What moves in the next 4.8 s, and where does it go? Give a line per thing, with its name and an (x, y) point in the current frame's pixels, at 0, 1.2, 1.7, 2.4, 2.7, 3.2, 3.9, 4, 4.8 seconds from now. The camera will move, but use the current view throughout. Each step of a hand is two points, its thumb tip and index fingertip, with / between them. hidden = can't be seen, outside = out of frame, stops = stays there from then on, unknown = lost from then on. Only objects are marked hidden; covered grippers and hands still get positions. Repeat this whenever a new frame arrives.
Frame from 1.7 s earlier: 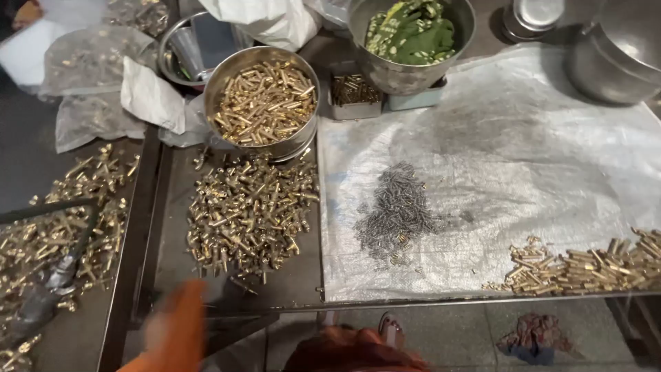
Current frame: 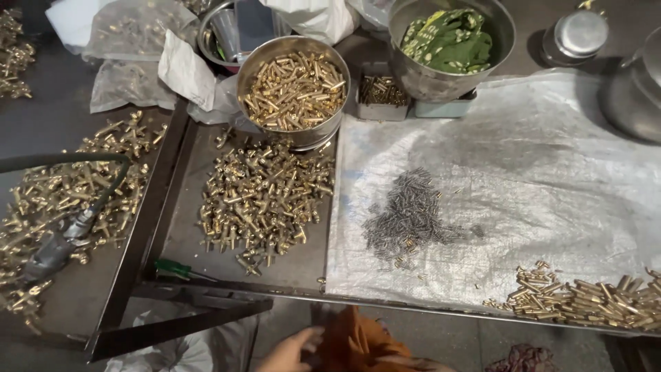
grey pneumatic screwdriver: (54, 253) (54, 253) (70, 230) (219, 176) (320, 139) (403, 222) (391, 239) (447, 237) (437, 232)

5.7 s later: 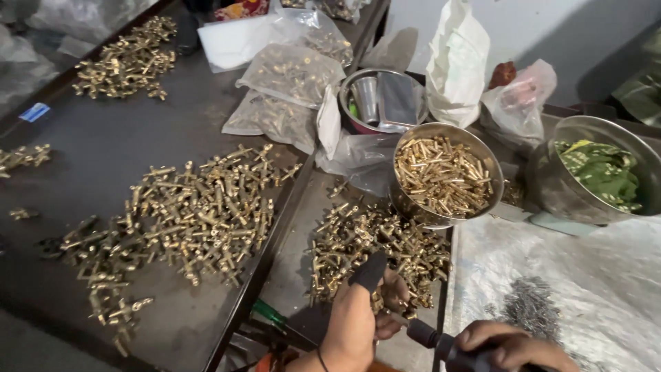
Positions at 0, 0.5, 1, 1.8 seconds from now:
grey pneumatic screwdriver: (485, 362) (507, 369) outside outside
brass valve fitting: (384, 306) (386, 312) (400, 319) (397, 313)
left hand: (371, 259)/(399, 289) (378, 276)/(397, 286) (396, 281)/(419, 300) (394, 278)/(412, 297)
right hand: outside/(500, 371) (525, 371)/(507, 349) outside outside

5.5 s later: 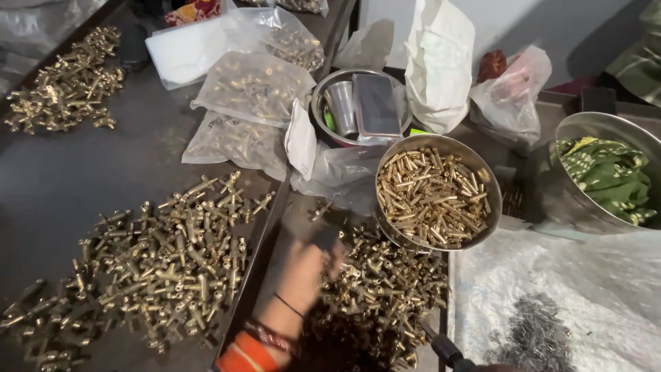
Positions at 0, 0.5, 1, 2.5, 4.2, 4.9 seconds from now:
brass valve fitting: hidden (397, 346) (396, 363) hidden hidden hidden
left hand: (331, 245)/(338, 247) (398, 299)/(409, 328) (391, 320)/(414, 332) (360, 268)/(364, 260) (439, 357)/outside (385, 264)/(382, 247)

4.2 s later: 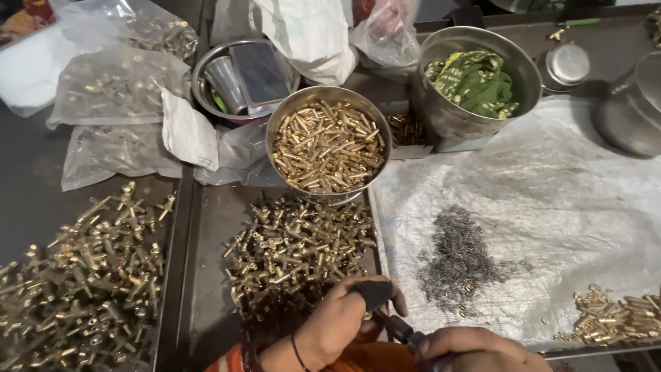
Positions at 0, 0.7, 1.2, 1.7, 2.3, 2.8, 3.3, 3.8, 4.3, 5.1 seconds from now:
grey pneumatic screwdriver: (434, 356) (429, 353) outside (516, 335) (492, 335) (499, 294) (481, 271) (483, 269) (477, 286) (477, 310)
left hand: (372, 284)/(384, 306) (316, 221)/(308, 206) (318, 217)/(331, 199) (342, 241)/(347, 241) (354, 246)/(369, 265) (342, 242)/(365, 253) (328, 239)/(351, 233) (336, 241)/(353, 236) (328, 271)/(350, 260) (323, 252)/(324, 219)
right hand: (463, 365)/(454, 366) outside/(440, 363) outside/(441, 363) (456, 346)/(487, 261) (444, 351)/(457, 296) (467, 304)/(461, 262) (460, 272)/(447, 239) (456, 270)/(445, 238) (447, 292)/(438, 256) (419, 314)/(432, 278)

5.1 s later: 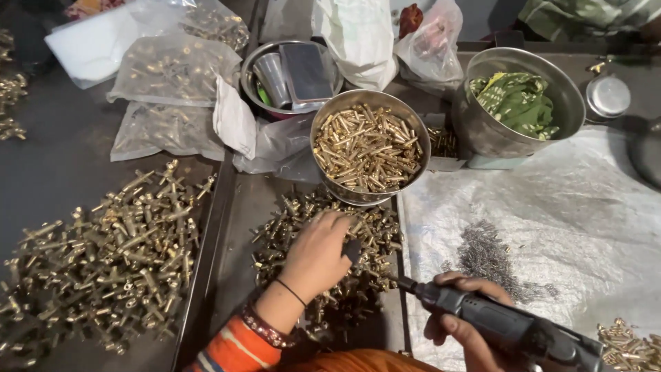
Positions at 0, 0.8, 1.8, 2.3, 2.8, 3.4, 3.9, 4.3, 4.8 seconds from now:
grey pneumatic screwdriver: (501, 323) (495, 307) (487, 302) (487, 308) (474, 331) (479, 310) (486, 324) (489, 336) (483, 349)
brass valve fitting: hidden (352, 269) (359, 286) hidden hidden hidden hidden hidden hidden
brass valve fitting: hidden hidden hidden hidden (299, 235) (336, 271) (352, 282) (350, 288) (351, 292)
left hand: (350, 250)/(354, 219) (350, 254)/(360, 238) (351, 275)/(374, 266) (289, 269)/(298, 242) (294, 244)/(299, 220) (322, 235)/(333, 249) (349, 255)/(362, 273) (340, 257)/(357, 267) (344, 266)/(361, 267)
right hand: (442, 320)/(457, 288) (450, 306)/(464, 269) (466, 302)/(454, 273) (454, 319)/(447, 279) (415, 333)/(427, 294) (425, 319)/(438, 275) (438, 336)/(443, 288) (439, 346)/(449, 299) (427, 360)/(442, 317)

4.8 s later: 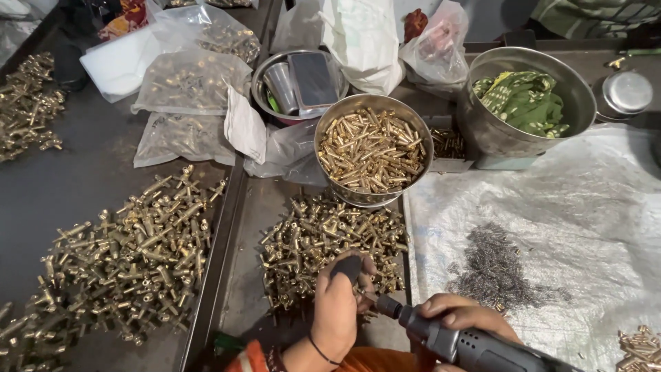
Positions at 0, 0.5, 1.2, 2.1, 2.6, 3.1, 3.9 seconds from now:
grey pneumatic screwdriver: (491, 350) (486, 348) (471, 351) (490, 339) (501, 350) (484, 340) (485, 332)
brass valve fitting: (359, 292) (347, 284) hidden hidden hidden hidden hidden
left hand: (352, 267)/(368, 268) (326, 271)/(338, 265) (329, 252)/(344, 237) (359, 268)/(369, 281) (352, 264)/(372, 283) (322, 275)/(335, 282) (348, 264)/(359, 247)
right hand: (434, 361)/(449, 317) (429, 355)/(449, 314) (464, 351)/(436, 328) (440, 348)/(453, 304) (451, 361)/(464, 311) (433, 354)/(446, 307) (430, 345)/(444, 303)

